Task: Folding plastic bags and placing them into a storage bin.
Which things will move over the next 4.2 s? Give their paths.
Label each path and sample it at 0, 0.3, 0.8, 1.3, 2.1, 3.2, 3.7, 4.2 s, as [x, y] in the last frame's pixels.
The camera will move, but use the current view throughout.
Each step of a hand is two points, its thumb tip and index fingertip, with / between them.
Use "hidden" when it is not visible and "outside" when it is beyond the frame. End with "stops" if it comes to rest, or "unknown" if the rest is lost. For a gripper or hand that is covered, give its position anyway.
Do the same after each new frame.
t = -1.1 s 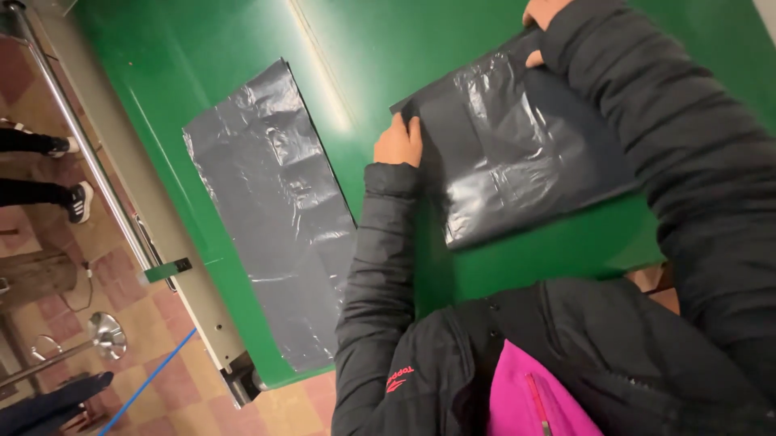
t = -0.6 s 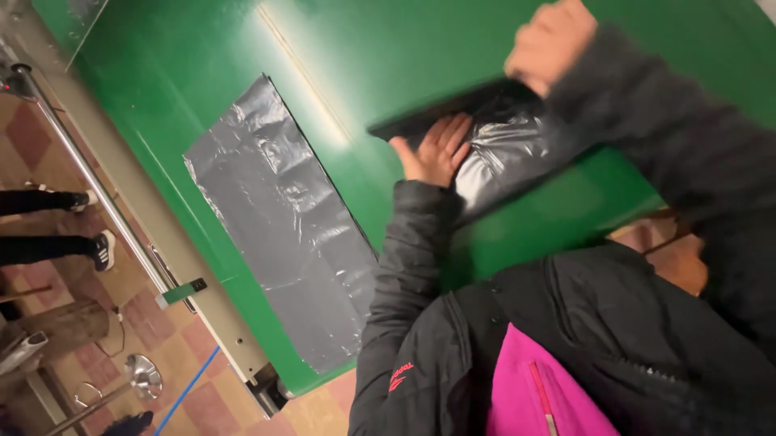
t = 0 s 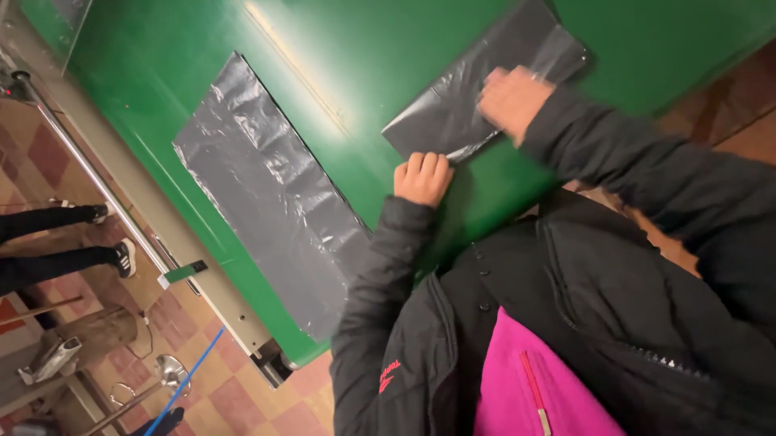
dark gray plastic bag: [483, 87] [480, 118] [484, 93] [516, 109] stops
dark gray plastic bag: [269, 194] [269, 194] [269, 194] [343, 232] [333, 240] [363, 173] [341, 200] [369, 185]
left hand: [448, 167]/[439, 158] [450, 119]/[460, 136] [433, 137]/[408, 138] [413, 321]/[372, 294] [367, 351]/[349, 338] [301, 179]/[312, 168] [264, 264]/[251, 250] [334, 264]/[336, 257]
right hand: [501, 129]/[492, 115] [502, 164]/[482, 159] [534, 97]/[533, 79] [412, 290]/[393, 250] [418, 299]/[408, 300] [328, 123]/[319, 111] [353, 209]/[346, 208] [378, 254]/[355, 254]

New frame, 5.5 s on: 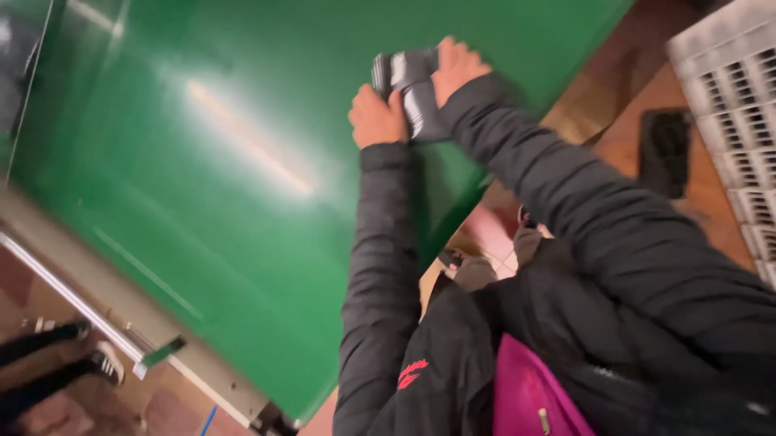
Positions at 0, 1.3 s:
dark gray plastic bag: [390, 75] outside
dark gray plastic bag: [421, 94] outside
left hand: [399, 91]/[374, 93] [563, 60]/[569, 34]
right hand: [433, 73]/[448, 47] outside

